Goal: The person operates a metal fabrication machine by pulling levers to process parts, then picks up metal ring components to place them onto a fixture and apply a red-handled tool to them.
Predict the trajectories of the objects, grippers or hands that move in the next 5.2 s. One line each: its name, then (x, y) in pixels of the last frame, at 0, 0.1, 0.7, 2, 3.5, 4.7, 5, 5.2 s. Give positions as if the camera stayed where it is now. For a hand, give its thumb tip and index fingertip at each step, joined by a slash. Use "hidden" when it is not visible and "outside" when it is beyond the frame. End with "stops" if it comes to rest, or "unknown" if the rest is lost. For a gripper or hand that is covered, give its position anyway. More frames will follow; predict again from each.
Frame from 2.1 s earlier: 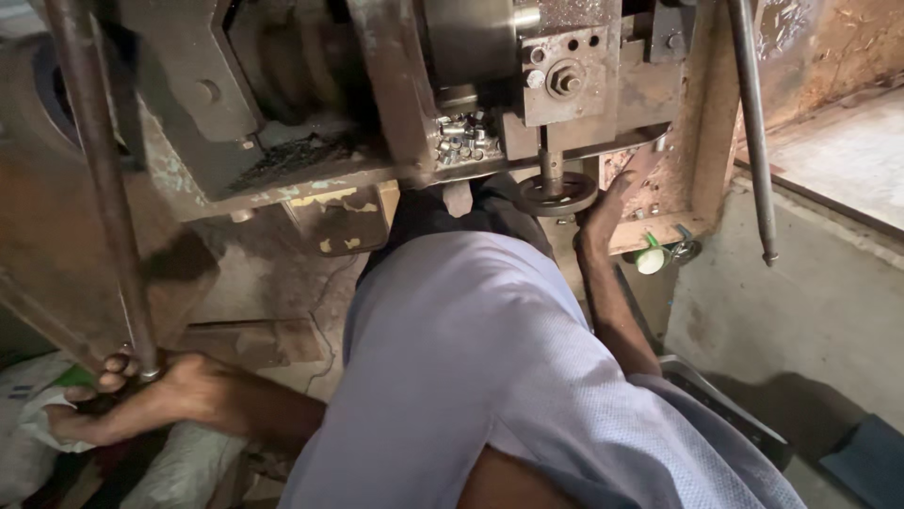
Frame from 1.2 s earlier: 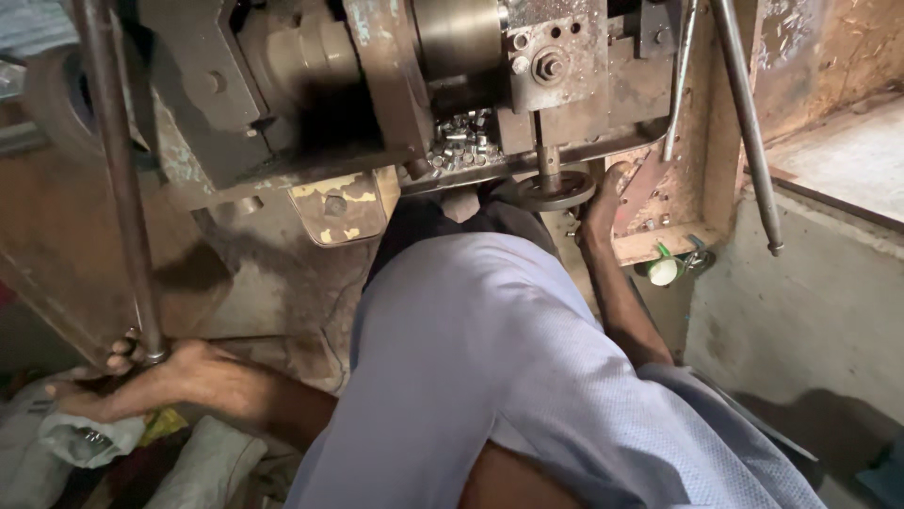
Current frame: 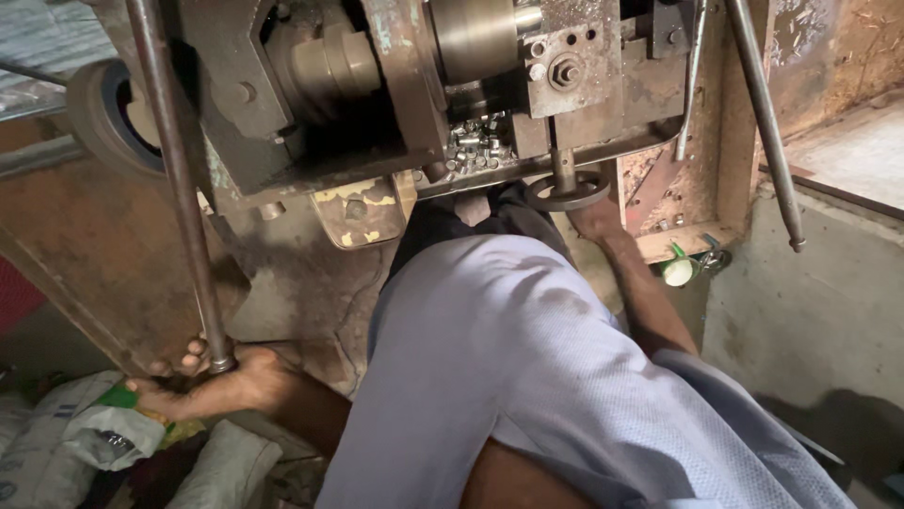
long steel lever with red joint: (179, 184) (176, 181) (162, 186) (146, 198) (152, 189) (108, 232) (91, 238) (76, 237)
round metal handwheel: (566, 189) (568, 188) (571, 203) (571, 189) (563, 204) (497, 180) stops
left hand: (251, 363)/(140, 383) (258, 359)/(150, 390) (94, 409)/(136, 393) (103, 411)/(134, 399) (81, 400)/(114, 382) (192, 289)/(194, 292) (181, 293)/(176, 291) (183, 292)/(179, 291)
right hand: (567, 197)/(569, 190) (555, 188)/(554, 185) (544, 214)/(548, 210) (640, 173)/(597, 182) (543, 210)/(539, 209) (528, 110)/(531, 110) (506, 129)/(513, 112) (509, 119)/(514, 112)

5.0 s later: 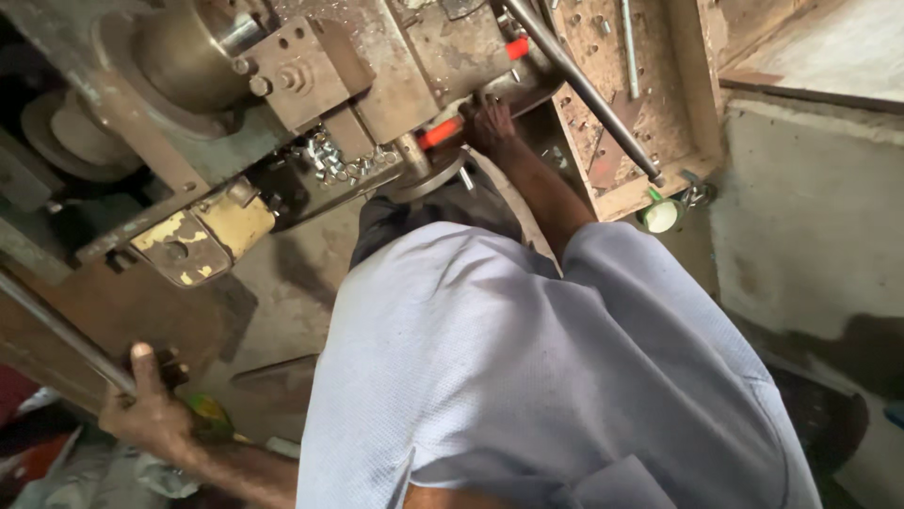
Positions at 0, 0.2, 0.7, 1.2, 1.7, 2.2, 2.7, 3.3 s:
long steel lever with red joint: (49, 314) (36, 316) (19, 261) (48, 205) (46, 238) (40, 243) (50, 252) (46, 251)
silver steel wrench: (452, 112) (452, 96) (478, 108) (506, 122) (538, 136) outside outside outside
left hand: (144, 348)/(144, 347) (148, 347)/(149, 347) (139, 323)/(141, 331) (144, 297)/(147, 311) (142, 315)/(129, 319) (129, 316)/(121, 319) (137, 319)/(118, 319) (129, 319)/(120, 320)
right hand: (456, 125)/(459, 107) (456, 115)/(460, 107) (461, 97)/(452, 75) (491, 120)/(486, 100) (544, 162)/(560, 178) (447, 12)/(470, 21) outside (410, 66)/(427, 19)

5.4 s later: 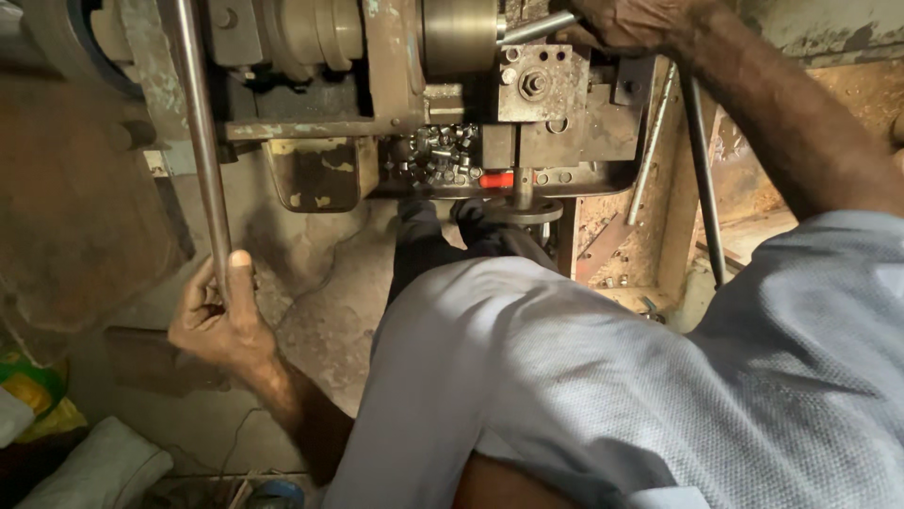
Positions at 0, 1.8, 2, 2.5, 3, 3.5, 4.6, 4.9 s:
long steel lever with red joint: (202, 127) (208, 133) (208, 128) (214, 132) (216, 134) (205, 146) (236, 197) (246, 218)
round metal handwheel: (523, 211) (523, 211) (523, 211) (523, 211) (523, 211) (523, 211) (548, 241) (548, 242)
silver steel wrench: hidden hidden (668, 30) (607, 43) (659, 148) (614, 209) hidden hidden
left hand: (236, 256)/(224, 252) (233, 252)/(223, 250) (230, 247)/(220, 245) (235, 248)/(224, 248) (236, 248)/(224, 247) (155, 291)/(196, 290) (246, 381)/(203, 401) (274, 388)/(234, 417)

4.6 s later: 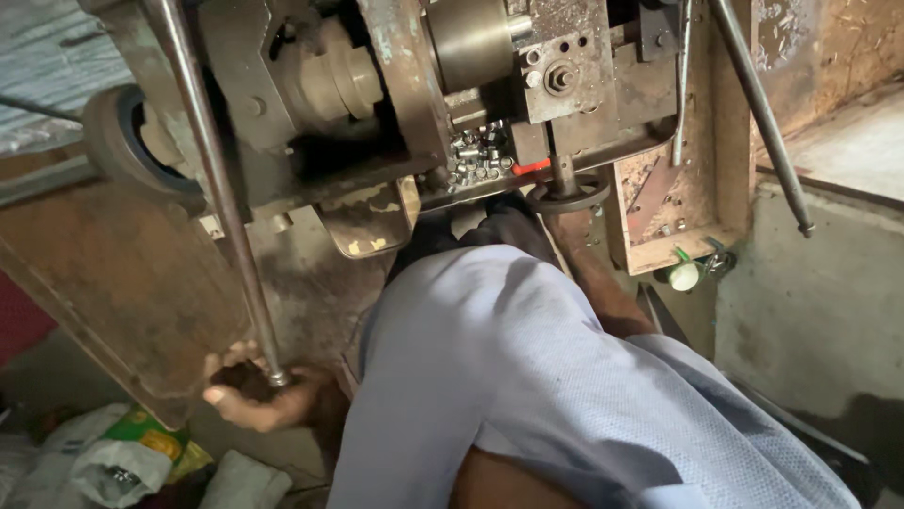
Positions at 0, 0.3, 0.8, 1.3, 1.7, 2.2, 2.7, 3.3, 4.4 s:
long steel lever with red joint: (219, 191) (226, 216) (202, 182) (175, 188) (165, 195) (161, 200) (170, 193) (179, 172) (180, 162)
round metal handwheel: (568, 195) (566, 196) (556, 209) (560, 200) (564, 190) (561, 197) (563, 197) (573, 186) (577, 203)
left hand: (255, 367)/(215, 389) (276, 377)/(236, 409) (153, 414)/(88, 409) (247, 369)/(120, 410) (230, 375)/(108, 428) (104, 436)/(79, 412) (80, 423)/(123, 382) (231, 359)/(103, 393) (94, 390)/(103, 348)
right hand: (538, 201)/(538, 196) (540, 198)/(541, 192) (530, 211)/(533, 207) (518, 210)/(524, 206) (502, 215)/(502, 227) (554, 208)/(549, 207) (538, 219)/(541, 214) (613, 204)/(580, 208) (641, 201)/(605, 217)

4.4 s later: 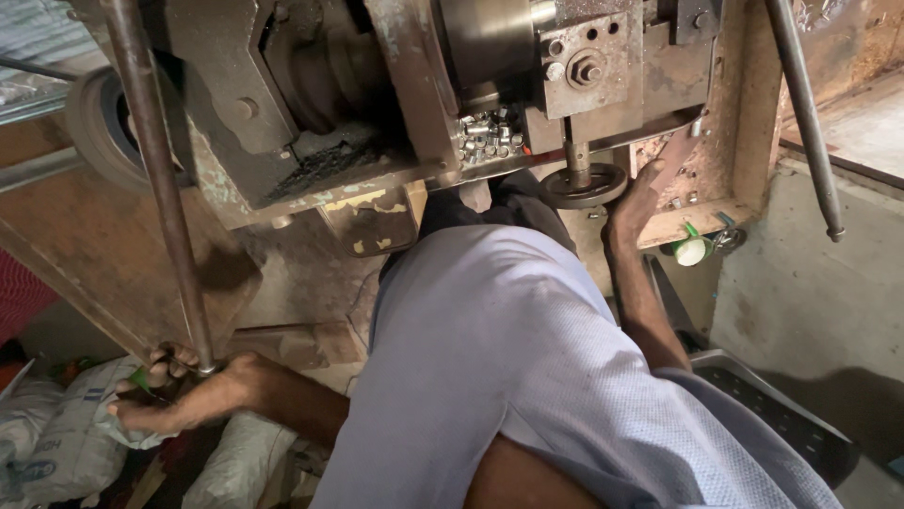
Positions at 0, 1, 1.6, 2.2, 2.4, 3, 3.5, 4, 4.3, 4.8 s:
left hand: (117, 420)/(121, 376) (116, 415)/(115, 367) (226, 360)/(130, 364) (224, 363)/(117, 409) (228, 360)/(126, 408) (123, 421)/(110, 379) (122, 420)/(148, 372) (127, 425)/(113, 380) (237, 359)/(123, 417) (106, 415)/(121, 379)
right hand: (658, 163)/(619, 183) (632, 173)/(605, 195) (550, 207)/(545, 202) (584, 212)/(573, 218) (555, 192)/(557, 185) (649, 163)/(614, 188) (662, 159)/(616, 160) (659, 155)/(610, 152) (576, 190)/(565, 197) (535, 205)/(536, 204)

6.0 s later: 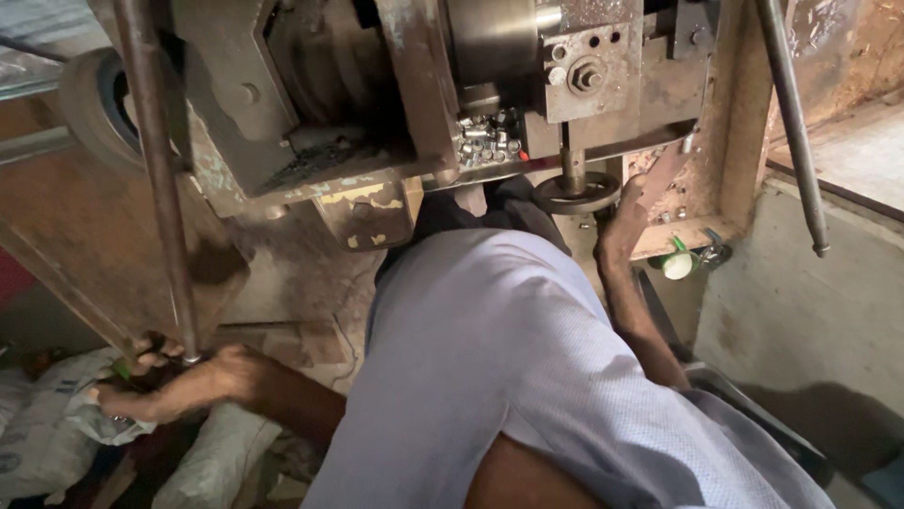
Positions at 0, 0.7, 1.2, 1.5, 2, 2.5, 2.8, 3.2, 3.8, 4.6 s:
long steel lever with red joint: (161, 175) (161, 168) (172, 159) (157, 161) (168, 166) (167, 166) stops
left hand: (219, 353)/(116, 393) (104, 394)/(128, 359) (141, 381)/(125, 361) (104, 390)/(136, 353) (122, 386)/(130, 352) (90, 379)/(117, 355) (94, 386)/(118, 357) (96, 388)/(122, 357) (96, 386)/(129, 358) (98, 379)/(132, 354)
right hand: (641, 180)/(603, 186) (654, 174)/(610, 175) (615, 190)/(587, 202) (587, 193)/(579, 196) (575, 188)/(572, 177) (554, 206)/(550, 213) (637, 180)/(603, 184) (648, 173)/(613, 175) (650, 163)/(598, 175) (544, 197)/(545, 194)

